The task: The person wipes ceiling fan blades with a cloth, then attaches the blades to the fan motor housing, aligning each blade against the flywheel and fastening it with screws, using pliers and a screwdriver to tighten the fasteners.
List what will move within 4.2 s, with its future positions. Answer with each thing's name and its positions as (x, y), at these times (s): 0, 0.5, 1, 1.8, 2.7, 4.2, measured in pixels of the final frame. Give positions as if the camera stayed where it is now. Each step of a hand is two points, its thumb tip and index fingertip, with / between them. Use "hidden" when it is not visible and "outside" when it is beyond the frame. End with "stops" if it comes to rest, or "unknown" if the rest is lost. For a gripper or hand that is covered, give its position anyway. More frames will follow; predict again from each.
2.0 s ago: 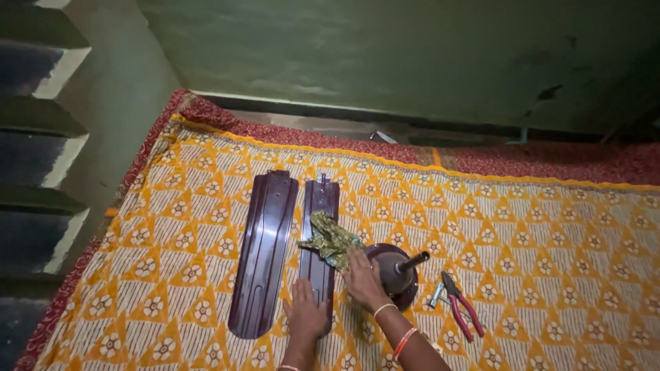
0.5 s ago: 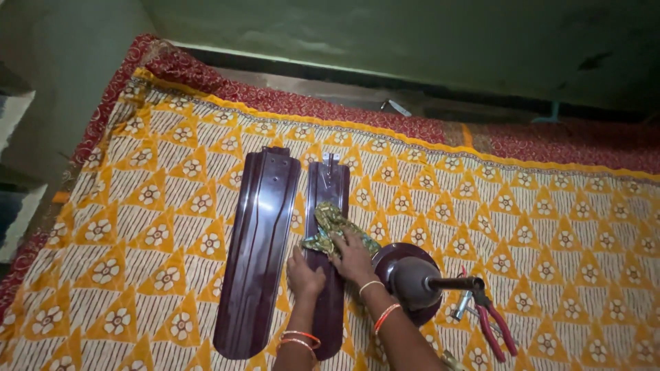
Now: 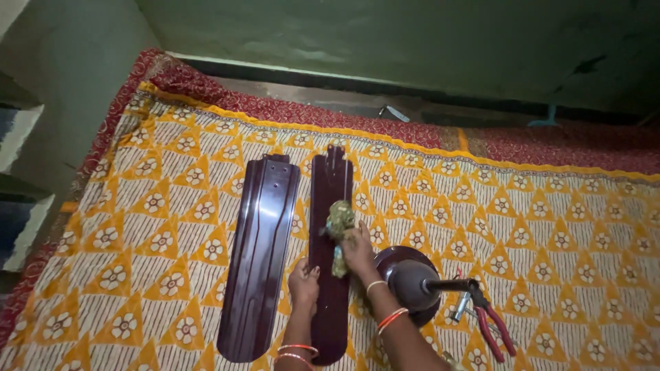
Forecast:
dark maroon fan blade: (330, 250) (321, 219) (331, 228) (343, 231) stops
green patterned cloth: (340, 229) (338, 202) (346, 153) (332, 138) (368, 159) (367, 158)
left hand: (320, 262)/(314, 249) (301, 181)/(297, 167) (318, 177)/(313, 155) (334, 192)/(330, 168) stops
right hand: (340, 236)/(343, 225) (349, 213)/(348, 195) (353, 169)/(361, 149) (327, 171)/(321, 146) (363, 168)/(372, 146) (375, 170)/(380, 139)

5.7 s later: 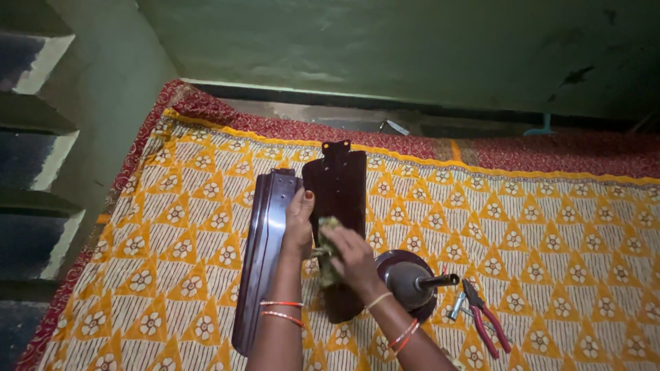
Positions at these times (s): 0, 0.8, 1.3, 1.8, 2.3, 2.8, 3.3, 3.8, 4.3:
dark maroon fan blade: (340, 237) (340, 239) (342, 242) (332, 240) (340, 240) (335, 240) (329, 235) (331, 236) (324, 238)
green patterned cloth: (328, 247) (323, 261) (355, 199) (350, 255) (331, 236) (323, 247) (334, 270) (341, 244) (343, 276)
left hand: (308, 192)/(313, 185) (323, 201)/(321, 198) (330, 200)/(328, 192) (317, 202)/(313, 197) (325, 201)/(319, 199) (320, 202)/(315, 195) (320, 222)/(314, 214) (323, 224)/(316, 211) (316, 227)/(309, 217)
right hand: (333, 256)/(327, 229) (328, 272)/(323, 253) (367, 201)/(369, 182) (358, 256)/(358, 239) (332, 249)/(330, 229) (327, 260)/(325, 241) (341, 268)/(343, 254) (347, 246)/(348, 228) (354, 255)/(363, 248)

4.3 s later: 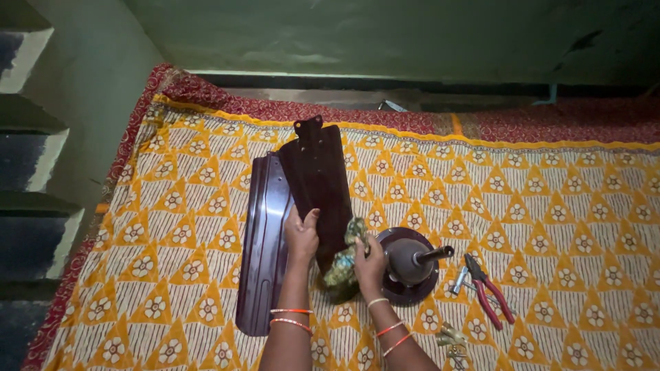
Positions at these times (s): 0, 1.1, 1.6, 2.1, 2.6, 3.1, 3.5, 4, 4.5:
dark maroon fan blade: (326, 220) (322, 221) (323, 220) (323, 218) (324, 216) (321, 216) (308, 215) (300, 210) (275, 197)
green patterned cloth: (346, 258) (338, 223) (318, 247) (316, 264) (315, 264) (318, 278) (335, 272) (318, 235) (347, 250)
left hand: (317, 208)/(309, 200) (313, 208)/(300, 198) (315, 208)/(308, 205) (313, 207)/(303, 201) (314, 204)/(303, 194) (312, 211)/(305, 203) (302, 222)/(297, 221) (299, 218)/(295, 218) (271, 205)/(274, 214)
right hand: (357, 236)/(367, 229) (341, 219)/(348, 211) (317, 257)/(316, 243) (319, 263)/(312, 251) (320, 268)/(315, 250) (329, 291)/(324, 275) (340, 268)/(346, 252) (323, 239)/(324, 219) (352, 245)/(358, 233)

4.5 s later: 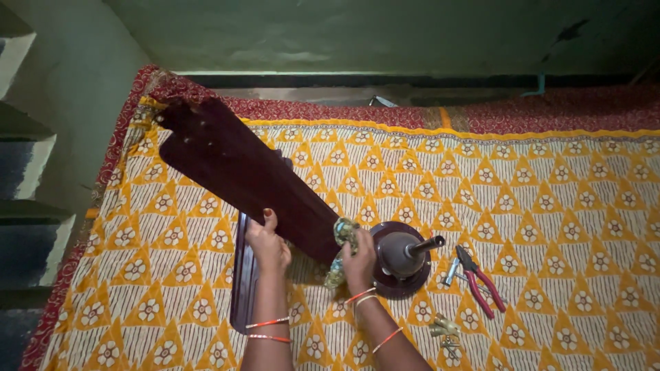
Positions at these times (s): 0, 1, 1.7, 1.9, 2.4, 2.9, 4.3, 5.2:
dark maroon fan blade: (268, 196) (248, 191) (275, 200) (285, 203) (293, 196) (288, 193) (312, 207) (309, 206)
green patterned cloth: (342, 245) (341, 260) (309, 250) (329, 228) (329, 241) (304, 235) (298, 150) (314, 181)
left hand: (265, 204)/(268, 213) (248, 208)/(236, 211) (276, 211)/(271, 213) (284, 217)/(278, 210) (294, 198)/(266, 183) (280, 171)/(278, 168) (304, 181)/(306, 181) (291, 178)/(294, 175)
right hand: (347, 240)/(353, 228) (355, 243)/(368, 241) (308, 254)/(312, 240) (341, 218)/(346, 205) (329, 226)/(326, 208) (306, 246)/(303, 228) (303, 169)/(292, 145) (316, 194)/(315, 175)

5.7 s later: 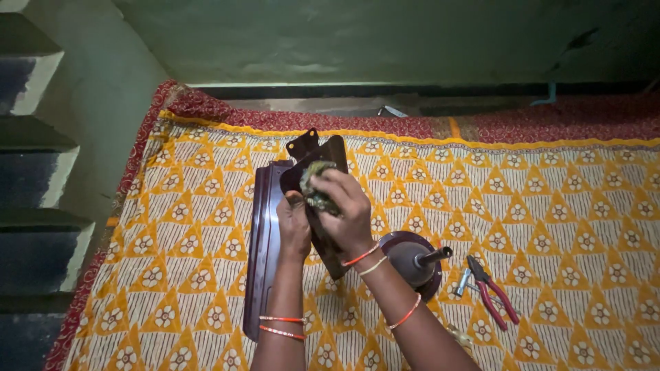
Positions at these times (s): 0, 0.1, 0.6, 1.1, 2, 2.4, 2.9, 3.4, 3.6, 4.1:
dark maroon fan blade: (327, 216) (327, 215) (329, 212) (320, 212) (326, 212) (336, 211) (353, 214) (336, 214) (334, 211) (331, 210)
green patterned cloth: (318, 185) (317, 193) (308, 200) (318, 237) (340, 180) (356, 207) (379, 184) (365, 231) (364, 235) (359, 238)
left hand: (293, 193)/(312, 196) (289, 192)/(309, 198) (269, 200)/(309, 181) (293, 194)/(293, 182) (313, 190)/(311, 184) (322, 190)/(320, 181) (347, 191)/(349, 186) (325, 195)/(327, 190) (324, 195)/(325, 189) (337, 223)/(330, 216)
right hand: (321, 200)/(314, 176) (314, 209)/(311, 189) (312, 218)/(302, 197) (318, 253)/(314, 241) (339, 193)/(340, 179) (354, 212)/(357, 196) (382, 192)/(383, 171) (373, 234)/(371, 209) (371, 238)/(368, 213) (366, 241)/(362, 218)

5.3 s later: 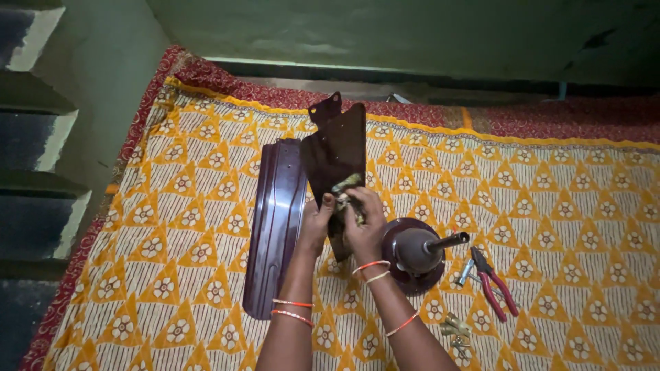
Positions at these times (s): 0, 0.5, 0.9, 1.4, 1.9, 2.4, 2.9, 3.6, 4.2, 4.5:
dark maroon fan blade: (340, 185) (332, 189) (331, 190) (331, 190) (331, 190) (330, 178) (344, 171) (344, 173) (345, 155) (319, 152)
green patterned cloth: (346, 195) (339, 228) (346, 249) (360, 225) (355, 238) (341, 234) (345, 238) (346, 249) (348, 243) (344, 239)
left hand: (329, 195)/(341, 202) (333, 200)/(328, 200) (333, 202)/(322, 202) (334, 205)/(329, 203) (335, 204)/(332, 202) (334, 193)/(321, 189) (345, 187)/(344, 185) (345, 195)/(346, 192) (346, 207)/(344, 204) (330, 196)/(327, 190)
right hand: (349, 208)/(351, 194) (334, 244)/(337, 234) (343, 255)/(348, 247) (357, 228)/(363, 216) (353, 237)/(359, 226) (336, 243)/(340, 228) (339, 243)/(344, 229) (340, 250)/(340, 240) (339, 248)/(342, 239) (342, 243)/(345, 228)

